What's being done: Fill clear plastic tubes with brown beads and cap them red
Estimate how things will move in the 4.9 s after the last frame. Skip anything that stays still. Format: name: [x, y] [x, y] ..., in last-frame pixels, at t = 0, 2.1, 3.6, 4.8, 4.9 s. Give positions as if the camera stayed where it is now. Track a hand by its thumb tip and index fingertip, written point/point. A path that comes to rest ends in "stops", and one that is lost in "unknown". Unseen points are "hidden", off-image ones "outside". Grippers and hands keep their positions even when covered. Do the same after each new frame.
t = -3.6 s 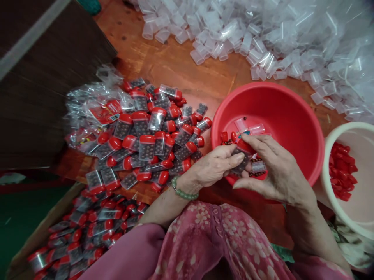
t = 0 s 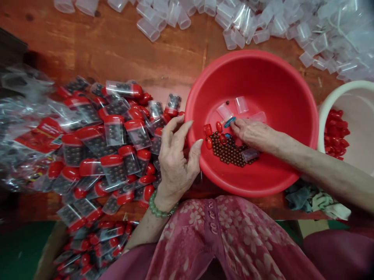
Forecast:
clear plastic tube: hidden [228, 149] [203, 133] [220, 144] [219, 144]
left hand: [199, 142]/[195, 121] [240, 157]/[235, 125] [219, 140]/[213, 131] [239, 153]/[232, 141] [238, 151]/[230, 139]
right hand: [240, 132]/[233, 130] [242, 159]/[221, 136] [227, 126]/[227, 124] [270, 111]/[270, 101] [266, 122]/[268, 111]

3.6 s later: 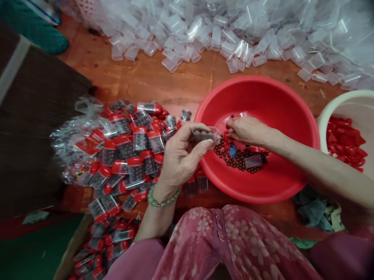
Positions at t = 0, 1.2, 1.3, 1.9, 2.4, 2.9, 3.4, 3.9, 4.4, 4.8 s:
clear plastic tube: [204, 137] [219, 147] [217, 146] [223, 147] [220, 141] [227, 143] [232, 145] stops
red flip-top cap: hidden [250, 120] [252, 124] [242, 130] [235, 121] [231, 133] [237, 138] stops
left hand: [216, 142]/[212, 136] [232, 152]/[229, 145] [231, 151]/[228, 143] [236, 152]/[233, 146] [229, 142]/[232, 140] [232, 146]/[234, 147] [234, 150]/[234, 154] [236, 151]/[233, 154] [236, 149]/[236, 156] [242, 154]/[233, 155]
right hand: [231, 134]/[231, 133] [255, 119]/[258, 111] [255, 128]/[256, 119] [244, 136]/[236, 122] [235, 130]/[233, 106] [238, 139]/[223, 126] [243, 143]/[232, 127] [241, 144]/[232, 131] [241, 142]/[235, 131] [240, 145]/[235, 134]

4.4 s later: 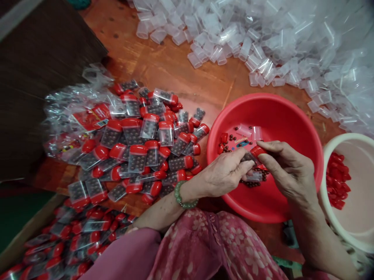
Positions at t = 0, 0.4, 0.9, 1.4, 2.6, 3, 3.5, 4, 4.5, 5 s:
clear plastic tube: [250, 159] [248, 160] [247, 159] [255, 161] [262, 165] [262, 161] [263, 175] [252, 170] [253, 180] [221, 158]
red flip-top cap: [258, 153] [257, 152] [255, 152] [261, 150] [268, 158] [272, 147] [284, 149] [255, 154] [258, 165] [223, 149]
left hand: [254, 162]/[251, 169] [256, 168]/[247, 166] [259, 167]/[254, 166] [288, 174]/[266, 168] [279, 164]/[259, 178] [279, 150]/[278, 168] [291, 212]/[286, 142] [284, 198]/[270, 129] [283, 199]/[271, 151] [228, 158]/[230, 134]
right hand: [259, 156]/[256, 144] [256, 159]/[255, 147] [247, 169]/[251, 140] [249, 170]/[257, 139] [265, 164]/[274, 153] [243, 170]/[281, 131] [247, 185]/[271, 143] [250, 179]/[254, 143] [250, 187]/[251, 153] [242, 177]/[244, 135]

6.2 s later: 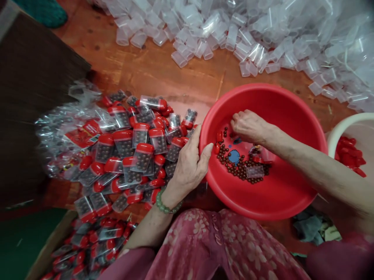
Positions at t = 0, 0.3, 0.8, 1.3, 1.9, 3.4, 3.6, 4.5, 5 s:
clear plastic tube: hidden hidden [228, 178] [243, 159] [238, 151] [236, 158] [232, 170] [252, 215] [257, 215]
red flip-top cap: hidden hidden [233, 180] [260, 163] [259, 142] [293, 141] [305, 167] [282, 227] [308, 212]
red plastic basin: [263, 151] [263, 146] [264, 138] [262, 155] stops
left hand: [211, 145]/[204, 124] [210, 145]/[204, 124] [211, 144]/[207, 122] [241, 167]/[239, 135] [248, 159]/[249, 136] [249, 169]/[245, 157] [256, 183]/[244, 169] [284, 235]/[264, 214] [288, 240]/[270, 211]
right hand: [235, 128]/[235, 128] [223, 155]/[223, 157] [231, 183]/[227, 184] [249, 174]/[233, 163] [274, 144]/[246, 147] [281, 149]/[276, 133] [296, 176]/[286, 154] [263, 229]/[263, 223] [319, 227]/[311, 200]

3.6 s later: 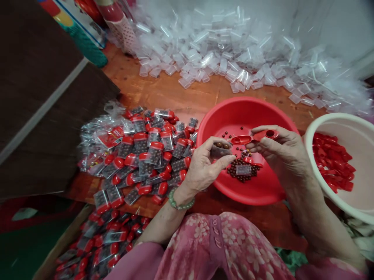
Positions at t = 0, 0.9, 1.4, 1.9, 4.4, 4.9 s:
clear plastic tube: [221, 149] [238, 183] [243, 184] [243, 185] [159, 145] hidden
red flip-top cap: [263, 136] [263, 192] [273, 170] [248, 173] [160, 140] hidden
clear plastic tube: [243, 170] [243, 170] [243, 170] [243, 170] [243, 170] [241, 161]
left hand: [238, 156]/[230, 149] [262, 195]/[249, 184] [264, 196]/[254, 183] [268, 197]/[254, 186] [184, 149]/[197, 145] [203, 152]/[192, 135]
right hand: [256, 140]/[254, 132] [249, 197]/[247, 188] [276, 174]/[277, 164] [252, 176]/[252, 170] [251, 157]/[254, 156] [242, 168]/[242, 167]

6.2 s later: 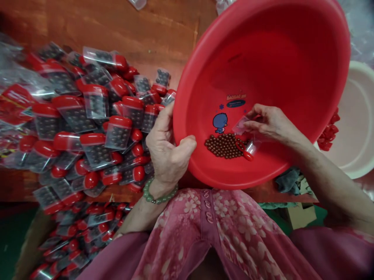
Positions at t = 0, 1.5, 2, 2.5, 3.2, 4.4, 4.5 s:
clear plastic tube: [244, 127] [225, 132] [225, 123] [219, 114] [213, 113] [239, 110] [238, 114]
red flip-top cap: [245, 152] [245, 152] [245, 152] [238, 141] [272, 116] hidden hidden
red plastic basin: [260, 91] [259, 119] stops
left hand: [194, 135]/[185, 103] [238, 138]/[246, 129] [237, 129]/[240, 117] [232, 120]/[234, 114] [232, 121]/[223, 111] [261, 122]/[253, 115] [261, 122]/[250, 115]
right hand: [243, 123]/[247, 122] [227, 128]/[225, 138] [249, 141]/[247, 142] [239, 144]/[241, 149] [250, 135]/[241, 128] [262, 112]/[254, 106] [274, 107]/[266, 96]

